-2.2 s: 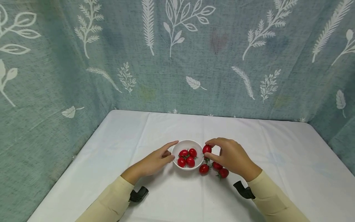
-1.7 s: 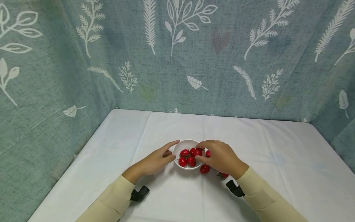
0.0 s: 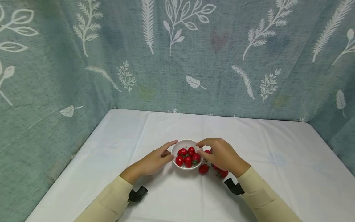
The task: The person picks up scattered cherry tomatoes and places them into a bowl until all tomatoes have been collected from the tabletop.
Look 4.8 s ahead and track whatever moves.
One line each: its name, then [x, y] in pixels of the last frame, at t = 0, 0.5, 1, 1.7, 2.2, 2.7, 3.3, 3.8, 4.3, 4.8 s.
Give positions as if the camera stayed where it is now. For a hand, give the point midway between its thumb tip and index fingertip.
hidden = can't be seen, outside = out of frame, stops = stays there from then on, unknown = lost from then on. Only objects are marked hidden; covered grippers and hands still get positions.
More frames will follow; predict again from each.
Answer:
red cherry tomato: [207, 154] [207, 154] [207, 154] [207, 153] [208, 152] [208, 148] [206, 145] [200, 147] [196, 151] [194, 152]
right hand: [190, 150] [198, 149] [199, 154] [199, 155] [200, 153] [199, 149] [197, 146] [192, 147] [188, 152] [187, 153]

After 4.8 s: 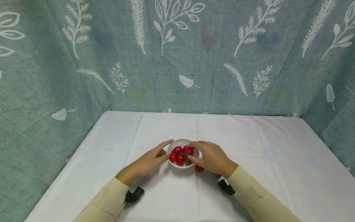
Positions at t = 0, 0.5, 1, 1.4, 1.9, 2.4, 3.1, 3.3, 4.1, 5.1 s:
red cherry tomato: [212, 164] [212, 164] [212, 164] [212, 164] [212, 164] [212, 163] [213, 163] [212, 161] [201, 153] [192, 157]
right hand: [181, 152] [185, 148] [197, 149] [204, 154] [203, 160] [203, 163] [204, 162] [203, 162] [191, 154] [184, 158]

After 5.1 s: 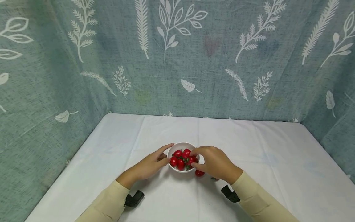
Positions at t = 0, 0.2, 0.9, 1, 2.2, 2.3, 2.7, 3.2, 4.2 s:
red cherry tomato: [216, 178] [216, 178] [216, 178] [216, 178] [218, 173] [219, 174] [219, 173] [215, 162] [187, 147]
right hand: [185, 162] [185, 161] [203, 163] [206, 166] [210, 175] [210, 176] [211, 174] [207, 165] [179, 149]

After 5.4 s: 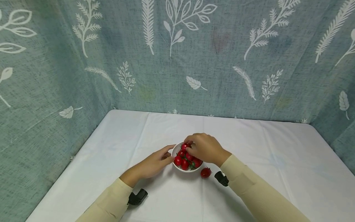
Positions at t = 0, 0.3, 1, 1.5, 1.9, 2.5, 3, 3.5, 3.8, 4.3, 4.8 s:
red cherry tomato: [206, 173] [206, 173] [206, 173] [206, 173] [207, 173] [208, 175] [208, 176] [209, 173] [210, 173] [202, 164] [190, 160]
right hand: [179, 147] [183, 146] [203, 163] [202, 170] [200, 173] [199, 176] [200, 177] [201, 175] [202, 174] [194, 166] [182, 161]

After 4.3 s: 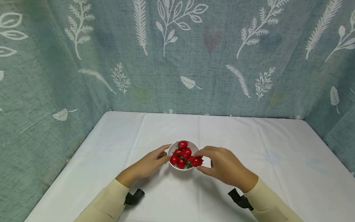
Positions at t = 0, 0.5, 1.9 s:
red cherry tomato: [196, 162] [184, 158] [184, 160]
right hand: [189, 164] [178, 160] [177, 161]

